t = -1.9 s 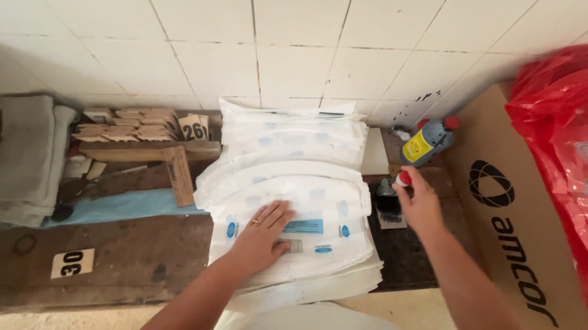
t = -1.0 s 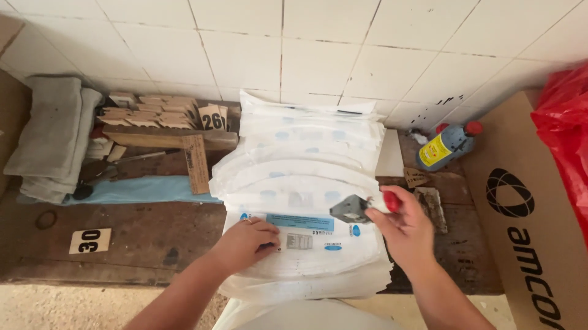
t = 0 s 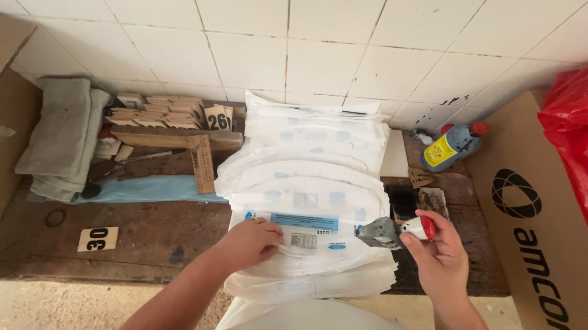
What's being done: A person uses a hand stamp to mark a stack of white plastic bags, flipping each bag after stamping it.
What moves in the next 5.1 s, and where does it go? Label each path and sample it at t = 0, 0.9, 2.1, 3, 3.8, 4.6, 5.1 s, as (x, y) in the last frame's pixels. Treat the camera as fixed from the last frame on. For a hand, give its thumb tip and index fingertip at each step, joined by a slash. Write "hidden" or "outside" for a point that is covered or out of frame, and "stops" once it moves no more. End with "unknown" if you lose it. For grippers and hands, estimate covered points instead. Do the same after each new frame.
hand stamp with red and white handle: (396, 232) (335, 219) (423, 180) (378, 214) (352, 219) (417, 188) (419, 206)
white plastic bag with blue print: (307, 240) (307, 239) (310, 201) hidden hidden hidden hidden
left hand: (274, 251)/(281, 246) (296, 257)/(304, 233) (286, 214)/(280, 221) (278, 250)/(277, 255) (287, 281)/(296, 257) (304, 248)/(281, 248) (308, 244)/(293, 250)
right hand: (405, 236)/(419, 214) (334, 225)/(338, 206) (422, 184)/(438, 166) (388, 217)/(397, 196) (355, 220)/(365, 200) (420, 189)/(427, 173) (432, 209)/(444, 188)

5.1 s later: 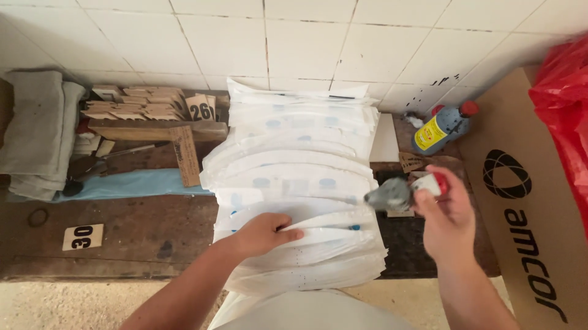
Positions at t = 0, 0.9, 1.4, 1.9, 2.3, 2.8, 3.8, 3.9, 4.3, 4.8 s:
hand stamp with red and white handle: (406, 192) (319, 226) (406, 168) (403, 171) (417, 163) (326, 206) (323, 214) (330, 201) (416, 169) (403, 176)
white plastic bag with blue print: (301, 225) (296, 192) (296, 201) (296, 201) hidden hidden hidden hidden hidden hidden
white plastic bag with blue print: hidden (292, 240) (300, 242) (300, 237) (297, 191) (297, 183) hidden hidden hidden hidden
white plastic bag with blue print: hidden hidden hidden hidden hidden hidden (298, 228) (298, 228) (296, 225) (299, 209)
left hand: (296, 234)/(281, 240) (300, 200)/(300, 186) (290, 251)/(284, 258) (296, 242)/(287, 238) (288, 200)/(284, 179) (300, 241)/(305, 218) (279, 210)/(293, 201) (291, 253)/(295, 234) (276, 244)/(279, 236) (275, 214)/(272, 211)
right hand: (418, 195)/(431, 172) (316, 234)/(319, 215) (407, 173)/(420, 151) (402, 175)/(412, 156) (419, 168)/(437, 150) (322, 213)/(326, 193) (320, 220)/(324, 201) (326, 208)/(332, 187) (417, 175)/(425, 154) (403, 178)/(412, 160)

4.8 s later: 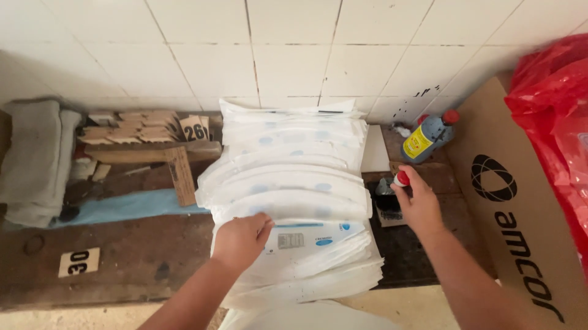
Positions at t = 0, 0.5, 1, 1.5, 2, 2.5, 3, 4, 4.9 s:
hand stamp with red and white handle: (393, 182) (402, 168) (315, 219) (357, 201) (392, 193) (393, 183) (395, 172) (394, 188) (398, 175)
white plastic bag with blue print: (294, 220) (292, 201) hidden hidden hidden hidden hidden hidden hidden
white plastic bag with blue print: hidden (292, 238) (292, 238) (291, 239) (293, 240) (293, 237) (289, 204) (288, 205) hidden
left hand: (270, 226)/(267, 224) (289, 252)/(289, 207) (264, 273)/(277, 244) (265, 245)/(267, 248) (242, 258)/(265, 241) (261, 237)/(260, 237) (258, 219)/(254, 203) (271, 262)/(278, 253) (295, 252)/(283, 254)
right hand: (393, 185)/(401, 166) (403, 172)/(414, 156) (311, 226)/(312, 211) (366, 201)/(371, 181) (397, 197)/(407, 175) (394, 187)/(398, 169) (398, 175)/(412, 155) (401, 191)/(414, 168) (399, 178)/(407, 161)

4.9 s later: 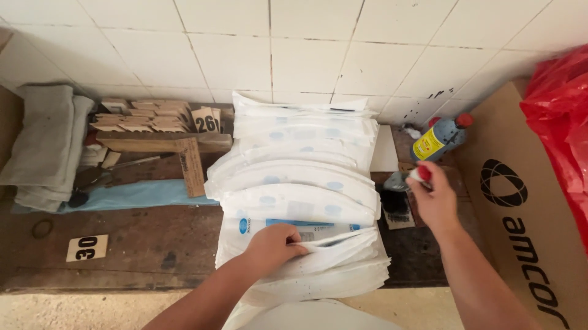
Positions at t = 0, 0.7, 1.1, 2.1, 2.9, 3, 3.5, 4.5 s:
hand stamp with red and white handle: (410, 178) (406, 201) (359, 216) (413, 178) (417, 174) (401, 189) (328, 221) (402, 185)
white plastic bag with blue print: (303, 240) (303, 229) (301, 197) (301, 202) hidden hidden hidden hidden
white plastic bag with blue print: hidden hidden (302, 241) (305, 242) (302, 201) (303, 195) (300, 195) hidden
left hand: (304, 250)/(292, 251) (311, 235)/(297, 232) (300, 197)/(301, 199) (306, 250)/(297, 259) (303, 224)/(296, 192) (308, 243)/(304, 189) (314, 260)/(310, 203) (299, 250)/(291, 256)
right hand: (411, 181)/(419, 164) (419, 205)/(430, 184) (360, 224)/(365, 204) (415, 182)/(421, 163) (421, 178)/(438, 161) (405, 194)/(420, 172) (321, 231)/(324, 209) (403, 190)/(409, 173)

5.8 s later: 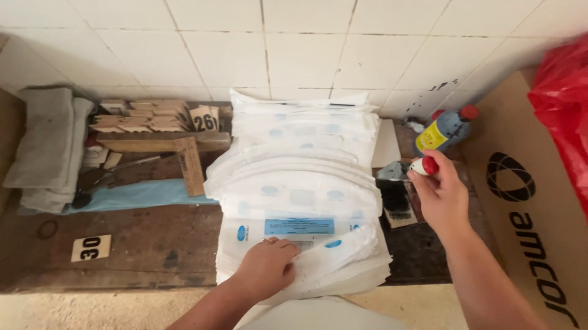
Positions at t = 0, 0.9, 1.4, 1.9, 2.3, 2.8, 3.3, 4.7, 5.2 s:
hand stamp with red and white handle: (408, 169) (420, 172) (325, 239) (417, 171) (405, 176) (414, 182) (328, 237) (422, 174) (368, 211)
white plastic bag with blue print: (303, 246) (302, 197) (302, 195) hidden hidden hidden hidden hidden hidden
white plastic bag with blue print: hidden (304, 241) (304, 241) (304, 241) (303, 247) (301, 194) (299, 195) hidden hidden
white plastic bag with blue print: hidden hidden hidden hidden hidden (302, 242) (302, 242) (307, 231) (298, 192)
left hand: (289, 265)/(296, 257) (312, 243)/(305, 187) (324, 261)/(308, 201) (295, 286)/(300, 248) (281, 255)/(281, 257) (277, 196)/(272, 198) (303, 265)/(302, 250) (290, 233)/(274, 243) (325, 255)/(335, 242)
right hand: (409, 177)/(418, 155) (422, 175)/(439, 159) (321, 245)/(325, 227) (417, 178)/(427, 156) (406, 183)/(410, 165) (415, 188)/(430, 165) (323, 244)/(326, 225) (427, 178)/(438, 162) (375, 217)/(384, 194)

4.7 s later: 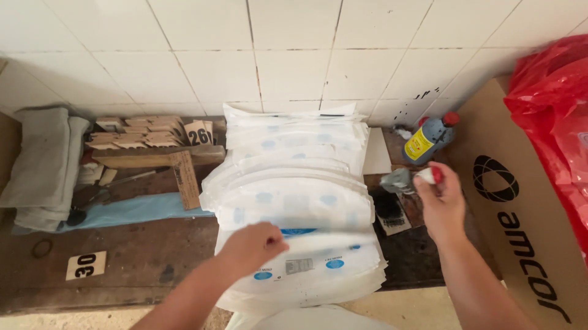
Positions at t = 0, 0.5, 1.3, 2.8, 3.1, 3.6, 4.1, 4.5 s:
hand stamp with red and white handle: (411, 179) (360, 216) (336, 211) (396, 232) (340, 237) (301, 237) (254, 223) (253, 230)
white plastic bag with blue print: (301, 238) (292, 200) (292, 200) hidden hidden hidden hidden hidden
left hand: (285, 242)/(270, 252) (321, 262)/(331, 249) (323, 263)/(311, 219) (293, 292)/(291, 280) (335, 269)/(329, 236) (297, 246)/(293, 233) (255, 226)/(240, 204) (259, 235)/(244, 209)
right hand: (415, 183)/(425, 166) (367, 222)/(374, 199) (337, 216)/(344, 195) (417, 236)/(417, 226) (357, 247)/(358, 243) (343, 265)/(342, 252) (349, 264)/(349, 249) (424, 163)/(458, 143)

